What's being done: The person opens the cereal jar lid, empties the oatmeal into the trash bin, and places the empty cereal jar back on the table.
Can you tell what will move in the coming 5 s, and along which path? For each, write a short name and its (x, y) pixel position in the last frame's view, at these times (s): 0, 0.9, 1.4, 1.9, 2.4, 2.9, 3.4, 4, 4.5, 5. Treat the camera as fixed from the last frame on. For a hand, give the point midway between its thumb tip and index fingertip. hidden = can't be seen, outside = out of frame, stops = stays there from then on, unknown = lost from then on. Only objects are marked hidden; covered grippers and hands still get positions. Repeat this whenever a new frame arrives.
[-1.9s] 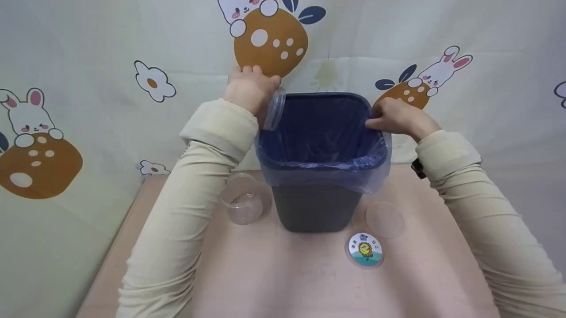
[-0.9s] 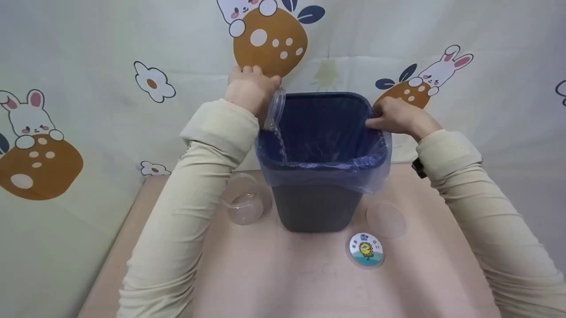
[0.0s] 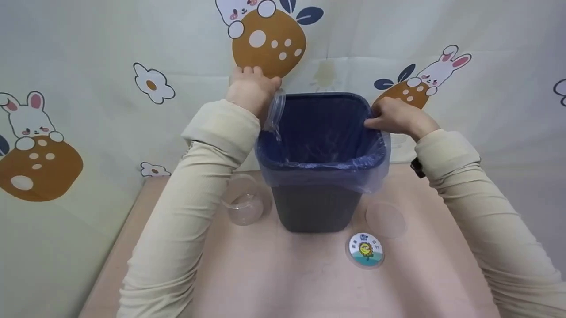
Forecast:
left hand: (261, 107) (262, 106) (263, 106) (266, 101) (265, 102) (268, 101) (268, 101) (270, 100) (270, 96) (271, 96)

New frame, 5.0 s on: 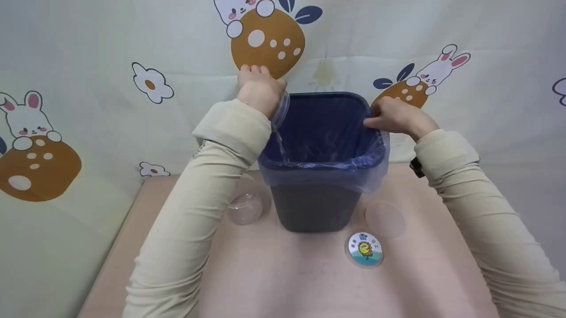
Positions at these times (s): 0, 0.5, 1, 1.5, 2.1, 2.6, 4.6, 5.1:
clear plastic cereal jar: (275, 108) (276, 108) (278, 106) (278, 107) (281, 107) (284, 105) (295, 102) (296, 105)
left hand: (270, 96) (270, 97) (273, 98) (274, 96) (277, 97) (281, 98) (294, 86) (293, 91)

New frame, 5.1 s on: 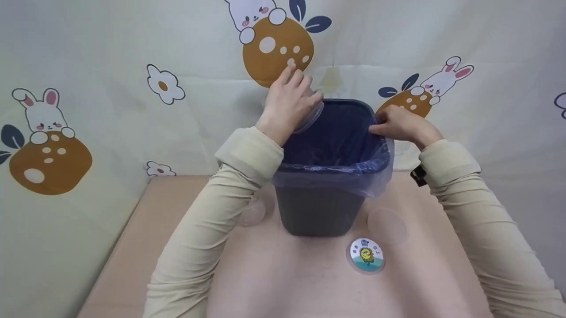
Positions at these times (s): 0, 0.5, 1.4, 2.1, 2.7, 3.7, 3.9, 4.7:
clear plastic cereal jar: (302, 110) (278, 101) (236, 135) (239, 167) (250, 191) (267, 236) (270, 241) (271, 244)
left hand: (300, 96) (278, 104) (234, 140) (234, 169) (247, 194) (264, 238) stops

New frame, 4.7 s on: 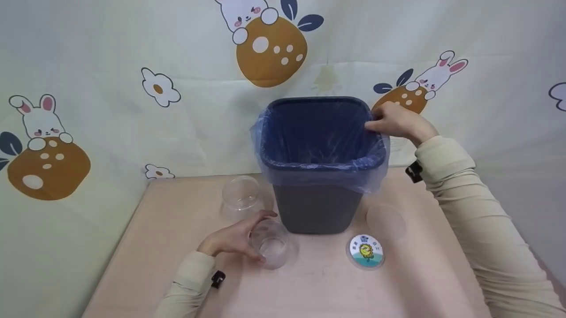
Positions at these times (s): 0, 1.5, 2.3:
left hand: (266, 241) (252, 195) (246, 164)

